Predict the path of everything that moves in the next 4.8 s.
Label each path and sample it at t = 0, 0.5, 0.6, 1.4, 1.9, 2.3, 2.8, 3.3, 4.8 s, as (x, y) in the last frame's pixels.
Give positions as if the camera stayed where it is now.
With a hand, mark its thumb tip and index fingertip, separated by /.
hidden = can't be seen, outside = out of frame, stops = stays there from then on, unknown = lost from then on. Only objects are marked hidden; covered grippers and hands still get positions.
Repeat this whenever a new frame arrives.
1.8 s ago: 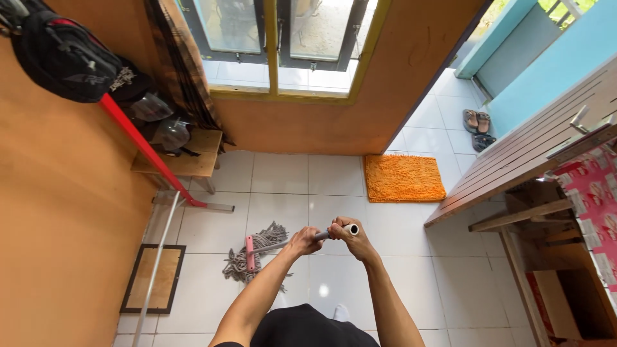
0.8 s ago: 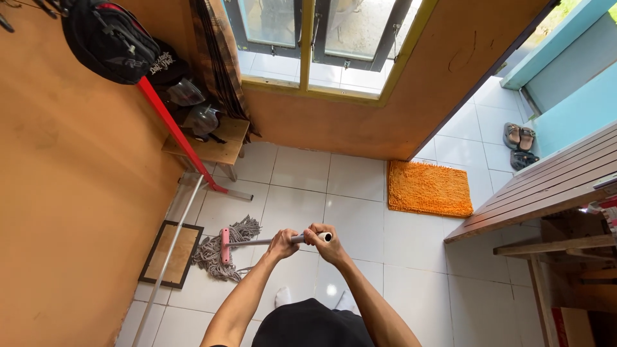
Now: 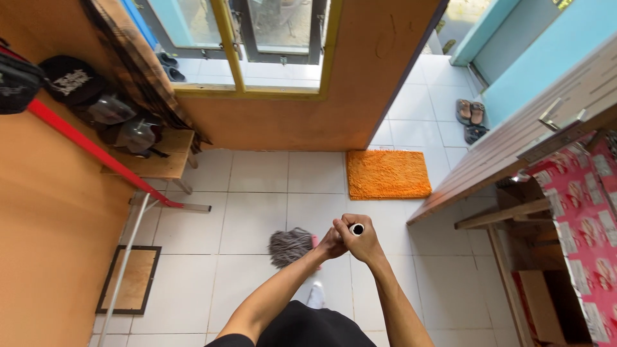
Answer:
string mop with grey handle and pink clamp: (312, 242) (343, 246) (337, 246) (211, 226) (168, 225) (179, 223) (259, 212) (337, 202) (181, 192)
left hand: (355, 239)/(353, 235) (363, 239)/(361, 236) (357, 233)/(355, 231) (268, 225)/(269, 224) (227, 226)/(232, 225) (237, 220)/(239, 221) (304, 207)/(311, 206) (373, 216)/(373, 214) (240, 195)/(244, 196)
right hand: (335, 221)/(345, 237) (340, 208)/(353, 222) (333, 210)/(348, 225) (256, 207)/(265, 219) (224, 206)/(231, 217) (234, 200)/(242, 212) (296, 187)/(307, 199) (352, 189)/(361, 200) (236, 171)/(242, 183)

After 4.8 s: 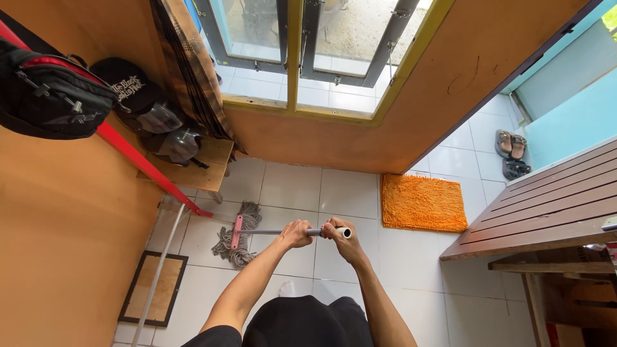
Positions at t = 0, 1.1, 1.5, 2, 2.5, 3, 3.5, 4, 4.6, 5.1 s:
string mop with grey handle and pink clamp: (255, 232) (341, 232) (406, 226) (398, 214) (320, 200) (261, 186) (267, 187) (327, 186) (407, 180) (376, 164)
left hand: (309, 236)/(312, 236) (383, 225)/(384, 228) (438, 230)/(439, 226) (432, 221)/(429, 220) (375, 200)/(365, 204) (314, 193)/(317, 195) (317, 195)/(318, 196) (368, 192)/(367, 195) (437, 198)/(438, 194) (405, 186)/(408, 185)
right hand: (325, 223)/(330, 235) (403, 208)/(410, 223) (456, 204)/(468, 221) (447, 197)/(450, 210) (382, 176)/(388, 188) (332, 172)/(337, 184) (334, 171)/(339, 183) (382, 168)/(388, 181) (441, 170)/(447, 182) (420, 157)/(424, 168)

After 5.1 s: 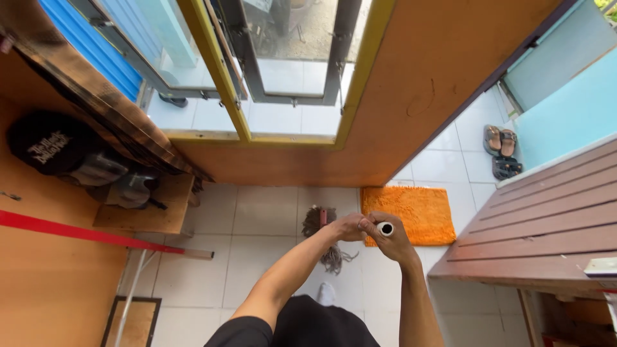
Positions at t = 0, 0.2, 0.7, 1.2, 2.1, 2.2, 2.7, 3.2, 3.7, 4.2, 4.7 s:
string mop with grey handle and pink clamp: (324, 218) (291, 214) (215, 204) (233, 202) (353, 231) (356, 231) (324, 237) (228, 254) (198, 264) (226, 272) (312, 285)
left hand: (363, 232)/(367, 230) (338, 222)/(339, 223) (270, 208)/(275, 208) (286, 207)/(287, 211) (392, 235)/(388, 234) (394, 236)/(390, 237) (361, 243)/(362, 239) (292, 242)/(290, 242) (258, 253)/(260, 257) (286, 262)/(287, 266) (363, 275)/(364, 277)
right hand: (361, 222)/(369, 233) (334, 210)/(342, 221) (275, 192)/(281, 204) (287, 194)/(292, 208) (367, 223)/(379, 235) (372, 227)/(384, 237) (353, 235)/(364, 244) (282, 231)/(293, 242) (255, 250)/(265, 261) (290, 263)/(298, 275) (377, 278)/(387, 293)

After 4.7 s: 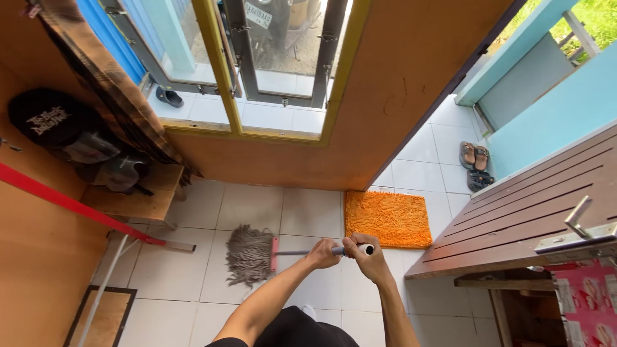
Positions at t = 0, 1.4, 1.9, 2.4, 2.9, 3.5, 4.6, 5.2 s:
string mop with grey handle and pink clamp: (287, 254) (209, 267) (143, 284) (150, 293) (229, 306) (338, 304) (177, 316) (121, 329)
left hand: (337, 253)/(338, 255) (270, 255)/(275, 257) (222, 268)/(220, 275) (225, 282)/(233, 284) (289, 292)/(289, 296) (377, 308)/(377, 304) (251, 300)/(255, 298) (201, 319)/(206, 316)
right hand: (345, 240)/(354, 255) (262, 248)/(275, 260) (214, 261)/(224, 274) (226, 277)/(235, 290) (284, 298)/(295, 311) (364, 322)/(375, 333) (241, 309)/(250, 321) (194, 321)/(203, 333)

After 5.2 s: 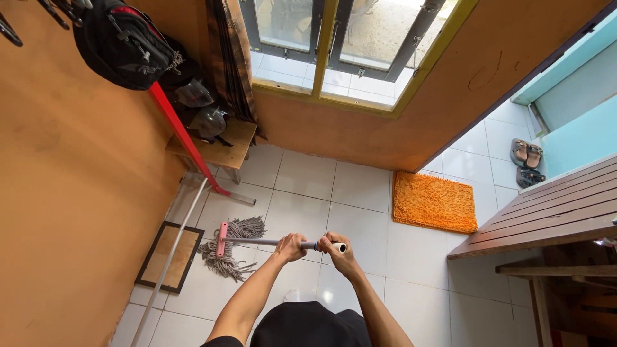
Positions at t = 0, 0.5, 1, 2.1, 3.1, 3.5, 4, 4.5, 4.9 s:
string mop with grey handle and pink clamp: (248, 241) (290, 258) (387, 287) (349, 287) (236, 292) (263, 300) (358, 334) (445, 346) outside
left hand: (303, 249)/(305, 248) (341, 258)/(341, 261) (428, 282)/(431, 286) (400, 285)/(403, 287) (294, 284)/(297, 286) (320, 294)/(320, 298) (405, 325)/(407, 328) outside/(475, 343) outside
right hand: (321, 238)/(327, 249) (370, 250)/(378, 264) (460, 281)/(468, 299) (428, 296)/(436, 307) (314, 282)/(320, 295) (347, 301)/(351, 316) (443, 344)/outside outside outside

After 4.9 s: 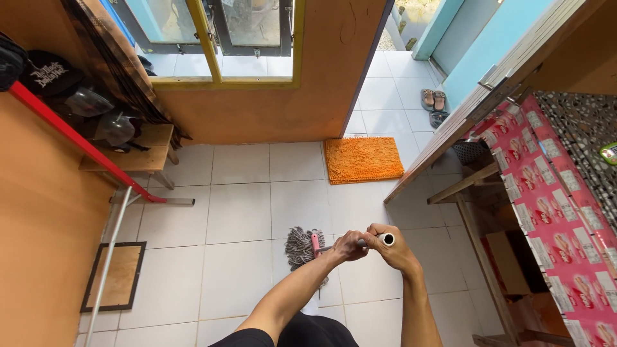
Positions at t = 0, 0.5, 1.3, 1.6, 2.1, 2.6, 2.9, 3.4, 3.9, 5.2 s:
string mop with grey handle and pink clamp: (322, 249) (233, 262) (139, 296) (167, 298) (273, 285) (355, 269) (340, 274) (263, 298) (165, 324) (267, 341)
left hand: (366, 247)/(366, 246) (294, 253)/(297, 251) (213, 281)/(216, 280) (235, 279)/(237, 284) (320, 270)/(325, 271) (385, 271)/(384, 268) (370, 274)/(373, 270) (319, 282)/(323, 286) (236, 294)/(236, 297) (318, 309)/(325, 313)
right hand: (363, 234)/(375, 245) (296, 240)/(304, 251) (210, 272)/(216, 283) (233, 272)/(244, 284) (324, 265)/(335, 278) (372, 270)/(384, 282) (370, 276)/(380, 287) (322, 282)/(333, 294) (234, 287)/(241, 298) (322, 324)/(333, 341)

